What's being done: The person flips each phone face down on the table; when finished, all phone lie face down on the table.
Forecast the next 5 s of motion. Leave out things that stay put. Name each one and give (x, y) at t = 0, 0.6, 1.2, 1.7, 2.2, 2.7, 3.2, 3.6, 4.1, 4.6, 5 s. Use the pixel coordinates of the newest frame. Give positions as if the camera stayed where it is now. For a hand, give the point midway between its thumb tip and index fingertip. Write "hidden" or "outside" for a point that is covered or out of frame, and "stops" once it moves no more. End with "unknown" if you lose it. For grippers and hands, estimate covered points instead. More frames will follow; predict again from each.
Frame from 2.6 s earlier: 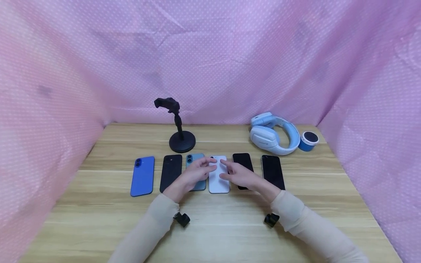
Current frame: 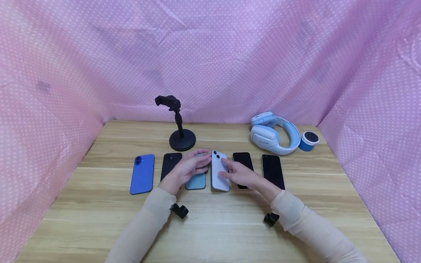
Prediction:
left hand: (207, 154) (210, 153) (211, 153) (217, 154) (219, 156) (220, 160) (220, 160) (217, 159) (216, 160) unknown

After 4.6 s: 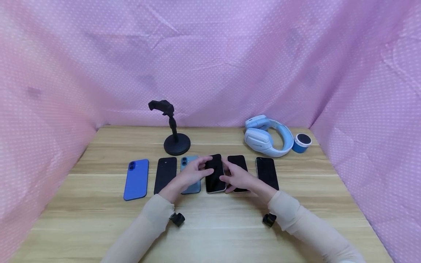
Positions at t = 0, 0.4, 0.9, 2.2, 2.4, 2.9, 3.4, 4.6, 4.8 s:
right hand: (219, 169) (218, 169) (217, 169) (218, 166) (212, 162) (196, 166) (191, 168) stops

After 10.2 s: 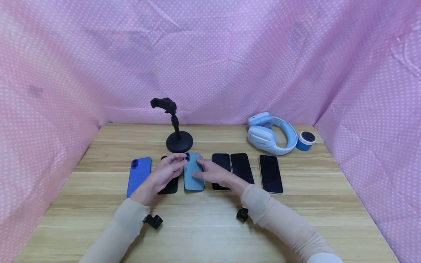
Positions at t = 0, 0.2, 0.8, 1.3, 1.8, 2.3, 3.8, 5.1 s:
right hand: (192, 166) (192, 165) (192, 165) (191, 165) (186, 164) (187, 162) (192, 156) (196, 167)

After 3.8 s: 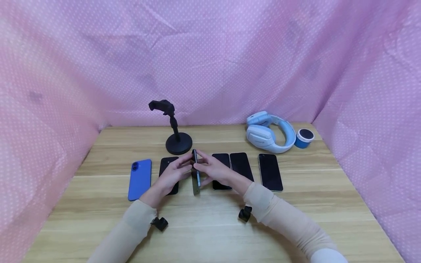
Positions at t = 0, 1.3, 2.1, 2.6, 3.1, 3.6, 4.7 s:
left hand: (189, 160) (186, 163) (187, 169) (187, 169) (187, 171) (187, 171) (163, 165)
right hand: (191, 157) (196, 167) (197, 176) (197, 173) (197, 173) (197, 173) (172, 171)

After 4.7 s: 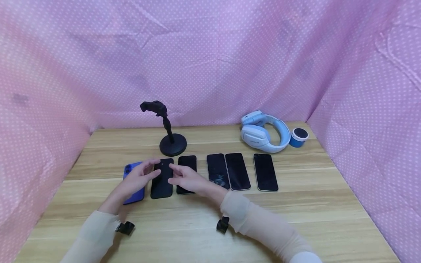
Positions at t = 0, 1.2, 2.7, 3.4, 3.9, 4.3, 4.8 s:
left hand: (157, 167) (156, 171) (154, 170) (150, 168) (145, 167) (150, 167) (155, 165)
right hand: (166, 173) (158, 180) (160, 182) (160, 181) (160, 180) (159, 181) (158, 172)

